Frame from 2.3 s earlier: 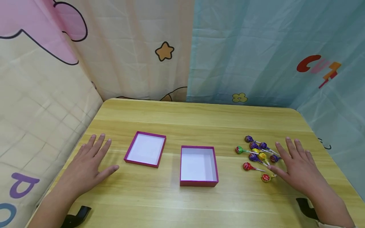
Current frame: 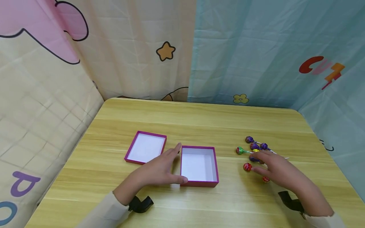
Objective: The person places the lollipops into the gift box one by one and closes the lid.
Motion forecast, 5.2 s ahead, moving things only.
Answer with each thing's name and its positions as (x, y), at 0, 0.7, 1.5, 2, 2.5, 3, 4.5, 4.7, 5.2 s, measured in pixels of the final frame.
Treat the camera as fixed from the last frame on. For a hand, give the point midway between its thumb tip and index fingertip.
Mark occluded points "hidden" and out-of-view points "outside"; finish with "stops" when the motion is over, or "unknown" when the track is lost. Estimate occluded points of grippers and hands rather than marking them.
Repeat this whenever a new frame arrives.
red lollipop: (248, 167) (248, 167) (247, 167) (244, 168) (237, 163) (228, 159) (190, 167) (188, 173) (187, 175)
right hand: (250, 165) (246, 167) (245, 169) (243, 170) (236, 166) (227, 163) (189, 170) (187, 174) (186, 176)

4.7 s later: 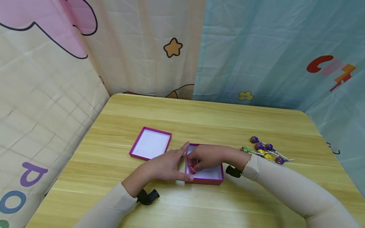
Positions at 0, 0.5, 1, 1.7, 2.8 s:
right hand: (192, 171) (190, 174) (191, 173) (200, 162) (240, 146)

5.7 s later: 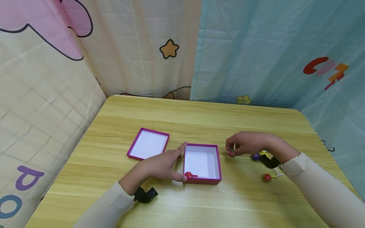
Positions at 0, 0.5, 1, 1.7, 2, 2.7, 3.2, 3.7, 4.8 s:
green lollipop: (232, 154) (225, 155) (210, 152) (199, 158) (196, 162) (195, 171) stops
right hand: (231, 155) (225, 157) (209, 157) (196, 161) (194, 166) (194, 172) (193, 173) (192, 173) (216, 151)

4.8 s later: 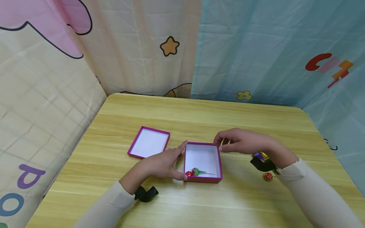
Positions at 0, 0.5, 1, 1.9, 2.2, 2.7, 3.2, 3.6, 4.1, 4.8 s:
yellow and red lollipop: (268, 177) (268, 177) (268, 177) (268, 179) (268, 179) (267, 176) (256, 164) (243, 156) (226, 151) (199, 153)
right hand: (216, 150) (246, 153) (264, 167) (266, 178) (267, 179) (265, 178) (256, 165) (242, 158) (224, 154) (197, 156)

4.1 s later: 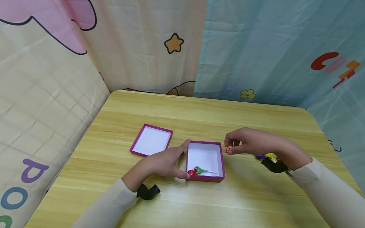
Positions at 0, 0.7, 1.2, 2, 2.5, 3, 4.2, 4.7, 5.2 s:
yellow and red lollipop: (229, 150) (202, 151) (194, 157) (190, 164) stops
right hand: (227, 153) (200, 155) (192, 160) (189, 165) (190, 165) (190, 165) (213, 140) (240, 139) (258, 147)

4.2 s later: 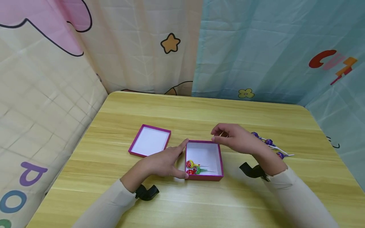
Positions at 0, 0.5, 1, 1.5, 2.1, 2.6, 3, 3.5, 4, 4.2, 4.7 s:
purple lollipop: (258, 153) (258, 153) (258, 153) (258, 153) (257, 158) (257, 159) (255, 157) (251, 152) (243, 147) (237, 145) (225, 145)
right hand: (211, 139) (238, 138) (256, 145) (257, 151) (256, 158) (255, 161) (253, 159) (250, 154) (241, 149) (237, 149) (223, 148)

